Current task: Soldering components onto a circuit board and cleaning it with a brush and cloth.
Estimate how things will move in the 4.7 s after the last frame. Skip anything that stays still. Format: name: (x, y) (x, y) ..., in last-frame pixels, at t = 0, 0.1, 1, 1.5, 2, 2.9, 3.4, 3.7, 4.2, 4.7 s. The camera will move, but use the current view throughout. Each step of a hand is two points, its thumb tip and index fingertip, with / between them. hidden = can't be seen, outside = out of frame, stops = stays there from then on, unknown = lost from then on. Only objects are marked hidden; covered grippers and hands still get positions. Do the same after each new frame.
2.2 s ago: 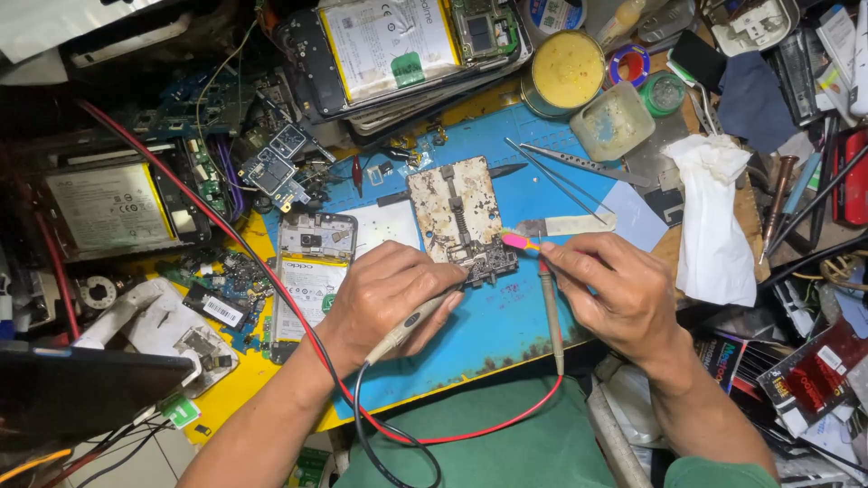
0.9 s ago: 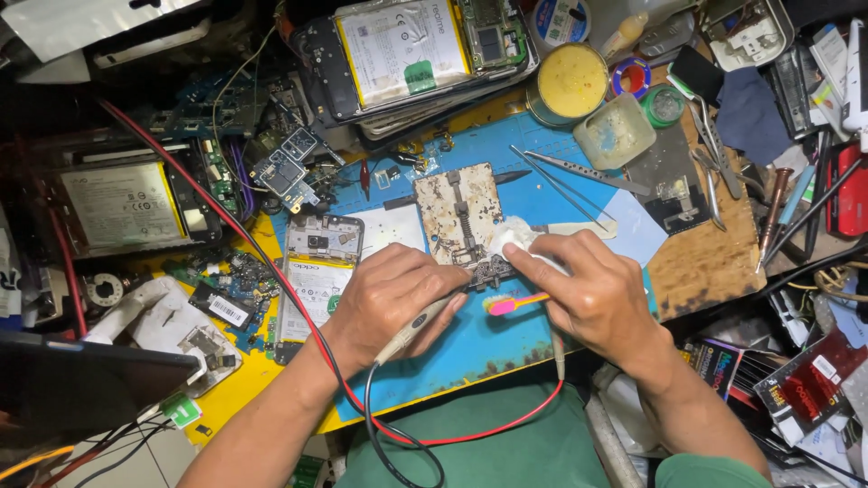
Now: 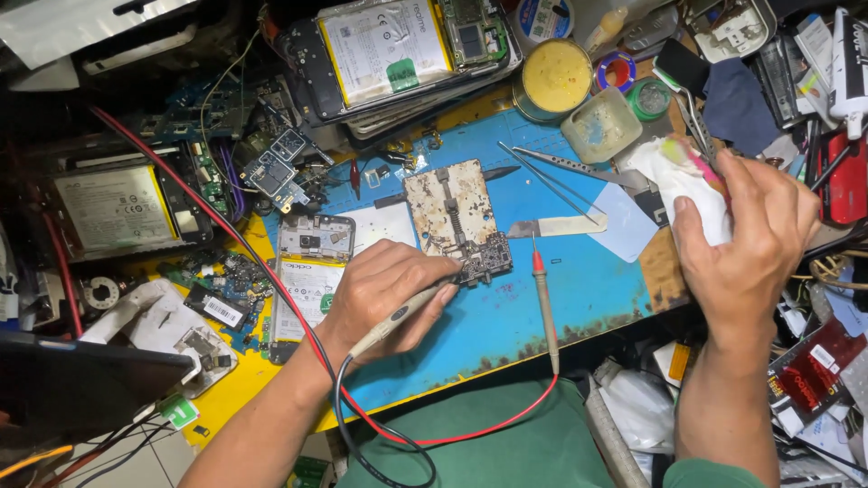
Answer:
white cloth: (682, 187) (694, 209) stops
multimeter probe with red lead: (545, 306) (545, 306) (597, 335) (597, 331) (589, 330) stops
multimeter probe with black lead: (399, 314) (398, 312) (424, 279) (432, 282) stops
left hand: (452, 282)/(455, 270) (453, 281)/(456, 267) (475, 261)/(485, 244) (480, 265)/(489, 251) stops
right hand: (689, 194)/(723, 156) (661, 217)/(671, 193) (557, 320)/(575, 316) (556, 313)/(571, 320) stops

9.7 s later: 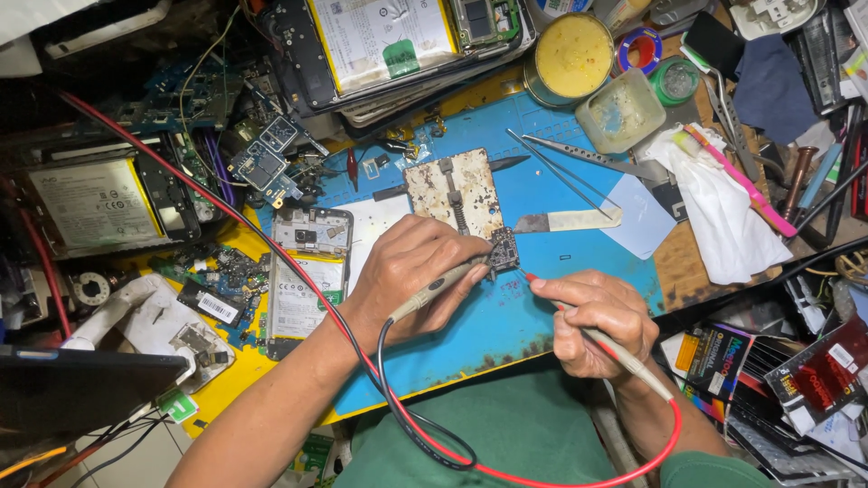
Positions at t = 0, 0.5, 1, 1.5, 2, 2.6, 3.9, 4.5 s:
left hand: (485, 263)/(493, 251) (487, 262)/(495, 249) (487, 262)/(495, 249) (489, 264)/(497, 250) (488, 263)/(495, 250) (483, 270)/(492, 256) (487, 280)/(496, 270) (482, 285)/(491, 274)

